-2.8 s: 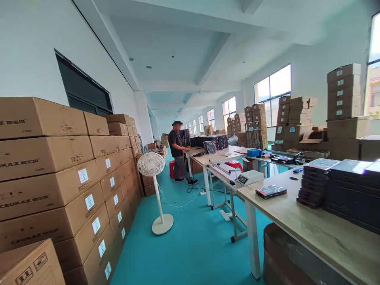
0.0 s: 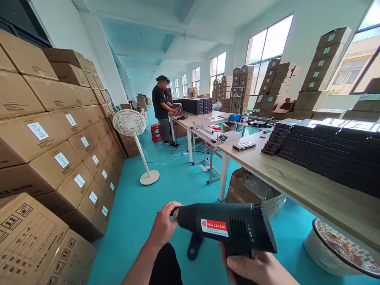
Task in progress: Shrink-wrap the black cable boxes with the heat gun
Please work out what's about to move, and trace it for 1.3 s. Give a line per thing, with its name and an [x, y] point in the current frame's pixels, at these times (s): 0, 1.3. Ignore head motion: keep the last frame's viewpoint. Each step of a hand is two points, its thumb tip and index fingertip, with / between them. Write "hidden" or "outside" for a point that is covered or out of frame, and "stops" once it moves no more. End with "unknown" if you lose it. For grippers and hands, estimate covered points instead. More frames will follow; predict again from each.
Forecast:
black heat gun: [230, 226] [228, 216]
black cable box with red trim: [174, 212] [166, 213]
left hand: [181, 216]/[185, 209] [173, 219]/[178, 210]
right hand: [226, 248]/[220, 248] [227, 241]/[222, 239]

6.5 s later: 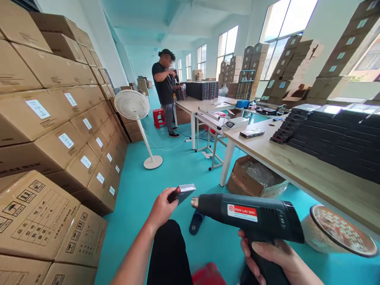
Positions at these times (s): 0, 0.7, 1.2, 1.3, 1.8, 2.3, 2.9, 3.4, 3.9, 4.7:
black heat gun: [242, 213] [230, 201] [243, 198] [241, 200] [237, 190] [235, 243] [218, 232] [253, 222] [245, 205] [257, 207]
black cable box with red trim: [182, 192] [172, 202] [179, 201] [178, 200] [176, 220] [169, 221] [175, 218] [181, 207] [178, 212] [177, 224]
left hand: [179, 204]/[181, 195] [173, 206]/[180, 200] [171, 207]/[177, 200] [170, 208]/[177, 199] [172, 204]/[174, 201] [163, 203]/[172, 205] [171, 206]/[181, 207] [184, 217]/[183, 200] [176, 224]/[180, 205] [179, 222]/[182, 208]

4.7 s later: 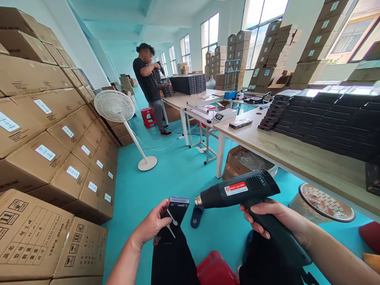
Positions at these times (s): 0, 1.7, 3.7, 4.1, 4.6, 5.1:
black heat gun: [245, 192] [202, 214] [213, 230] [231, 202] [215, 227] hidden
black cable box with red trim: [172, 219] [169, 218] [152, 207] [172, 216] [167, 217] [164, 229]
left hand: [174, 218]/[175, 203] [164, 207]/[176, 207] [138, 207]/[146, 199] [165, 210]/[169, 206] [161, 212]/[162, 208] [159, 210]/[173, 203]
right hand: [246, 207]/[239, 210] [212, 242]/[211, 241] [215, 264]/[210, 267] [230, 220]/[225, 221] [221, 256]/[219, 254] unknown

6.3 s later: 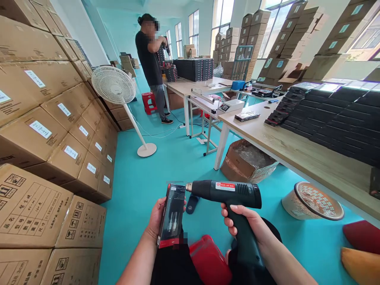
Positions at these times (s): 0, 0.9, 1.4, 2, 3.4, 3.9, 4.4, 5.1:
black heat gun: [232, 194] [204, 205] [219, 194] [209, 196] [216, 196] [229, 202] [241, 206] [228, 200]
black cable box with red trim: [173, 215] [170, 204] [169, 202] [166, 200] [158, 195] [158, 196] [160, 197] [171, 186]
left hand: [170, 197]/[181, 194] [165, 191]/[176, 188] [160, 189]/[169, 185] [160, 187]/[171, 184] [141, 194]/[152, 186] [148, 193]/[155, 187] [155, 194]/[159, 184] [170, 192]/[171, 185]
right hand: [228, 206]/[223, 206] [204, 227]/[203, 226] [207, 212]/[205, 212] [209, 220]/[208, 216] [204, 217]/[202, 217] [228, 220]/[221, 218] [241, 228]/[231, 225] [227, 225]/[219, 220]

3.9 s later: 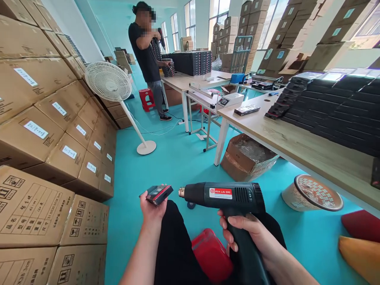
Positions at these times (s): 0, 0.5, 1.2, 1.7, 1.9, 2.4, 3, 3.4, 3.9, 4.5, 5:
black heat gun: [230, 198] [242, 202] [229, 196] [226, 177] [222, 176] [226, 174] [211, 196] [221, 180] [222, 197] [229, 178] [232, 200]
black cable box with red trim: [159, 193] [161, 194] [172, 183] [175, 188] [170, 185] [168, 185] [168, 204] [174, 208] [173, 207] [178, 206] [164, 194]
left hand: [149, 191]/[156, 184] [155, 191]/[159, 181] [170, 189]/[171, 183] [168, 193]/[173, 187] [166, 192]/[171, 185] [164, 193]/[168, 185] [165, 184]/[171, 184] [171, 192]/[180, 190] [169, 189]/[180, 191] [174, 189]/[185, 191] [150, 186]/[162, 182]
right hand: [229, 216]/[222, 214] [242, 224]/[232, 221] [228, 221]/[220, 216] [217, 199]/[214, 197] [221, 196]/[217, 194] [226, 196]/[221, 193] [213, 227]/[210, 222] [216, 198]/[214, 198] [221, 218]/[218, 217] [218, 194]/[217, 194] [227, 223]/[222, 222]

